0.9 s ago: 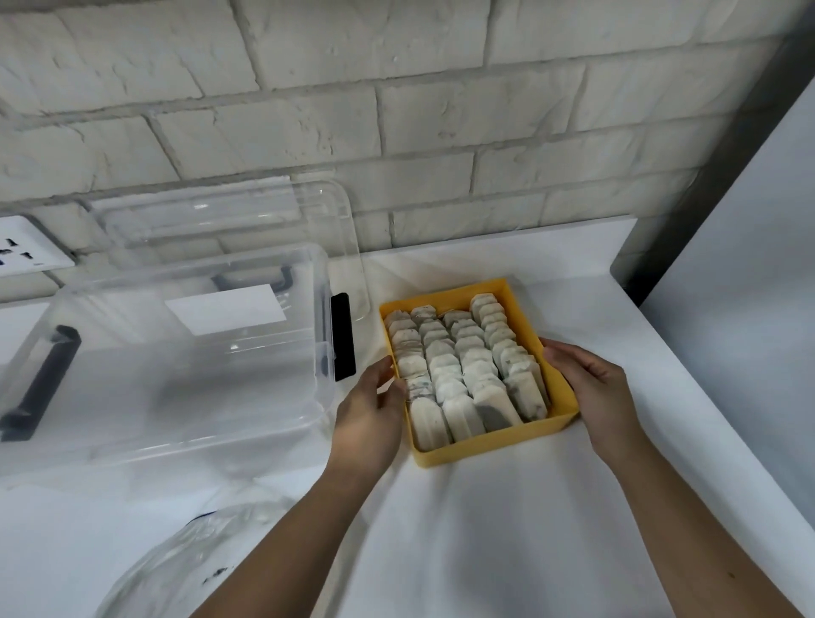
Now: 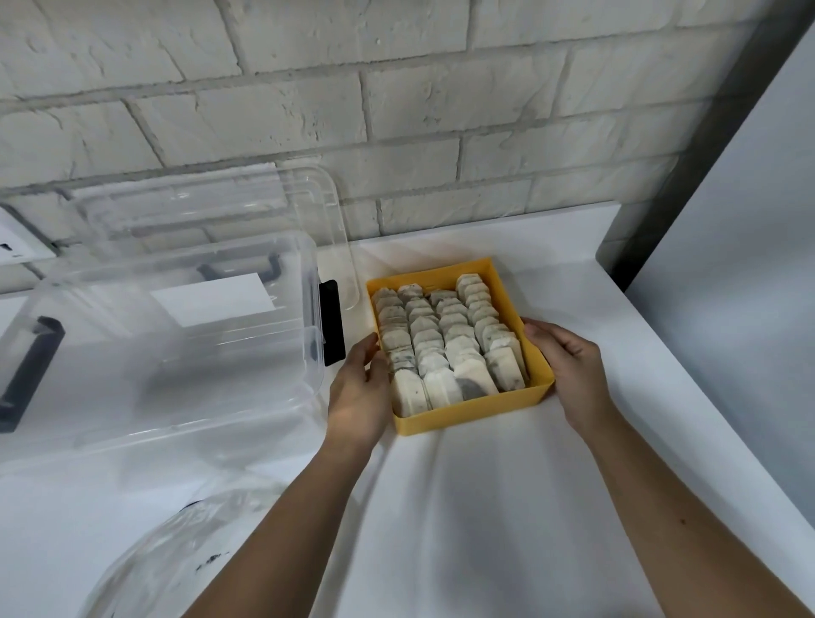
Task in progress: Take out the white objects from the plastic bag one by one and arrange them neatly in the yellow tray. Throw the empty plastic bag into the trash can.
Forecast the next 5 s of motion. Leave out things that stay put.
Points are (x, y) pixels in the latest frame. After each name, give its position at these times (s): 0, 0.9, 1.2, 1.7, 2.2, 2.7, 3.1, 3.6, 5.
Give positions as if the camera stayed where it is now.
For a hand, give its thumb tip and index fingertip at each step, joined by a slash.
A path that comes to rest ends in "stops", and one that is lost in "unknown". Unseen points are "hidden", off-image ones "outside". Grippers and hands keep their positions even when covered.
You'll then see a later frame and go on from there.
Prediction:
clear plastic bag: (191, 561) (191, 561) (191, 561) (232, 595) (261, 593) outside hidden outside outside
left hand: (376, 350)/(379, 331) (361, 485)/(370, 446) outside/(182, 482) outside/(163, 535) outside/(181, 576) outside outside outside outside
right hand: (531, 329)/(520, 319) (432, 418)/(429, 394) outside/(290, 484) outside/(271, 521) (317, 614)/(325, 528) outside unknown

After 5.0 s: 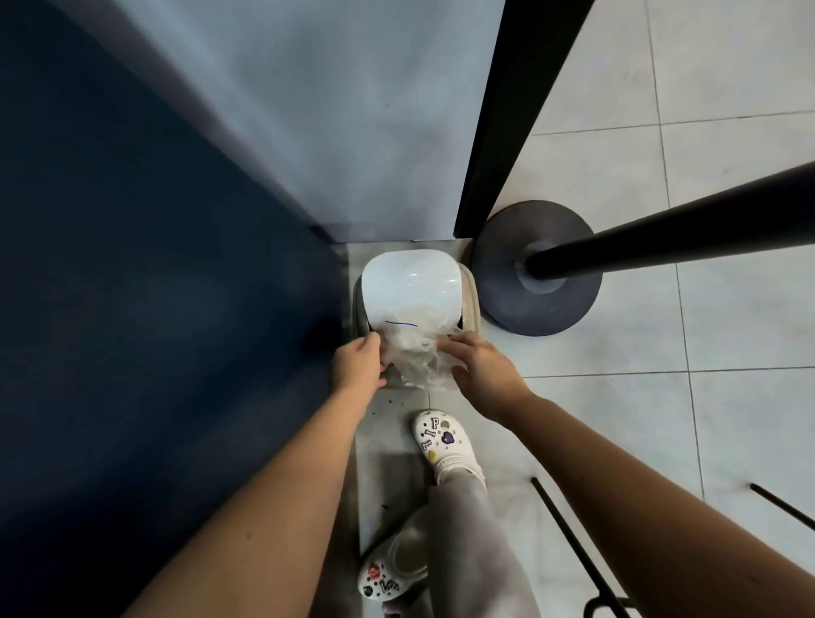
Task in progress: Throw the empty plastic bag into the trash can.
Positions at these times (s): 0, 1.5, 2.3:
clear plastic bag: (416, 348) (398, 353) hidden
left hand: (381, 337)/(390, 346) (380, 290)/(375, 285) (380, 287)/(366, 261)
right hand: (458, 367)/(436, 343) (422, 355)/(410, 335) (433, 345)/(435, 302)

